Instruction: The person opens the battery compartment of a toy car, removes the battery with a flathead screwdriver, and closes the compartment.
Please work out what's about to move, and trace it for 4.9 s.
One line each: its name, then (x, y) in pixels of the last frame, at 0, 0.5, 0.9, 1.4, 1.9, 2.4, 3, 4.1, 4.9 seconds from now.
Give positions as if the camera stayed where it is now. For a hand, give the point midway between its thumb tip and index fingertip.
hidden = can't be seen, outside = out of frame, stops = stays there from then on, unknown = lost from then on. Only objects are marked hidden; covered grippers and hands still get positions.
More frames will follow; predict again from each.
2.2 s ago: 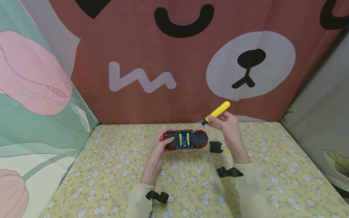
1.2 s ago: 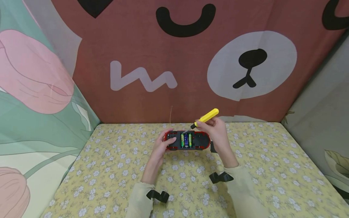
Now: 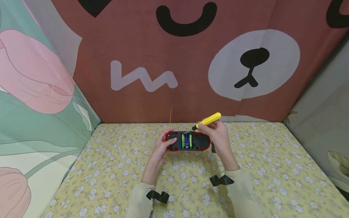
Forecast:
yellow-handled flathead screwdriver: (204, 122) (203, 123) (201, 124) (197, 125) (198, 124) (199, 123) (199, 123) (202, 123) (205, 123)
right hand: (203, 123) (202, 123) (198, 125) (194, 127) (194, 125) (195, 124) (195, 125) (199, 123) (202, 123)

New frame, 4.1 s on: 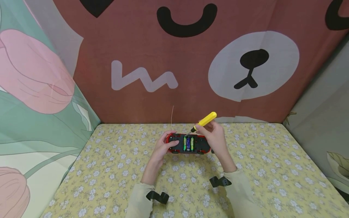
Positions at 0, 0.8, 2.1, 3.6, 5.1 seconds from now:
red toy car with black underside: (189, 144) (189, 144) (187, 141) (185, 139) (184, 138)
yellow-handled flathead screwdriver: (202, 124) (205, 124) (205, 125) (201, 126) (198, 132)
left hand: (179, 136) (179, 137) (177, 135) (174, 133) (173, 133)
right hand: (199, 124) (202, 123) (203, 123) (197, 127) (194, 136)

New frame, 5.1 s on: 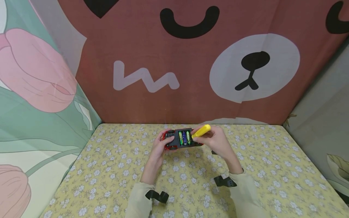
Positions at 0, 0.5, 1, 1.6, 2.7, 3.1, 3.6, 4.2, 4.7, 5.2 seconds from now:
red toy car with black underside: (184, 139) (184, 138) (183, 137) (183, 137) (186, 139) (188, 141) (189, 141) (190, 143) (191, 145) (192, 145)
yellow-handled flathead screwdriver: (199, 133) (197, 135) (200, 143) (201, 151) (208, 128) (209, 126) (209, 126) (211, 125) (212, 124) (215, 123)
left hand: (174, 133) (173, 133) (173, 133) (172, 132) (175, 134) (177, 134) (178, 134) (180, 136) stops
right hand: (195, 137) (192, 140) (194, 146) (192, 153) (202, 130) (204, 126) (204, 126) (206, 124) (208, 124) (210, 122)

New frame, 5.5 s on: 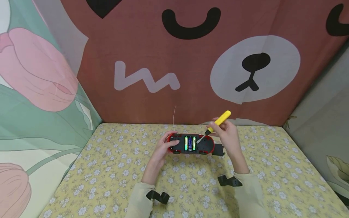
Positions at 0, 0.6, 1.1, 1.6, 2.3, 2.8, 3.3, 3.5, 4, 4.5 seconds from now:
yellow-handled flathead screwdriver: (216, 125) (220, 124) (228, 124) (235, 127) (237, 130) (239, 136) (240, 138) (239, 141) (239, 143) (239, 145)
right hand: (213, 121) (220, 117) (230, 117) (236, 121) (239, 126) (241, 130) (242, 133) (241, 135) (242, 137) (241, 139)

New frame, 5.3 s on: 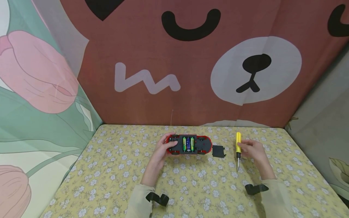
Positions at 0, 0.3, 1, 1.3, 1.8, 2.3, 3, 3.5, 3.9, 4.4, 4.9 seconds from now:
right hand: (241, 143) (241, 144) (240, 147) (240, 148) (239, 149) (239, 149) (243, 145) (243, 134) (242, 127) (233, 122) (218, 123)

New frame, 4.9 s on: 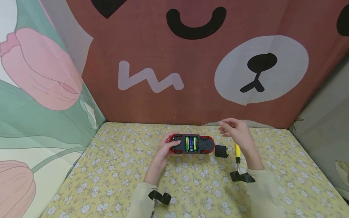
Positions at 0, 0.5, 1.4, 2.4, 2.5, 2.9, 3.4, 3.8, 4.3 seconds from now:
right hand: (221, 123) (208, 126) (195, 132) (189, 138) (188, 139) (188, 140) stops

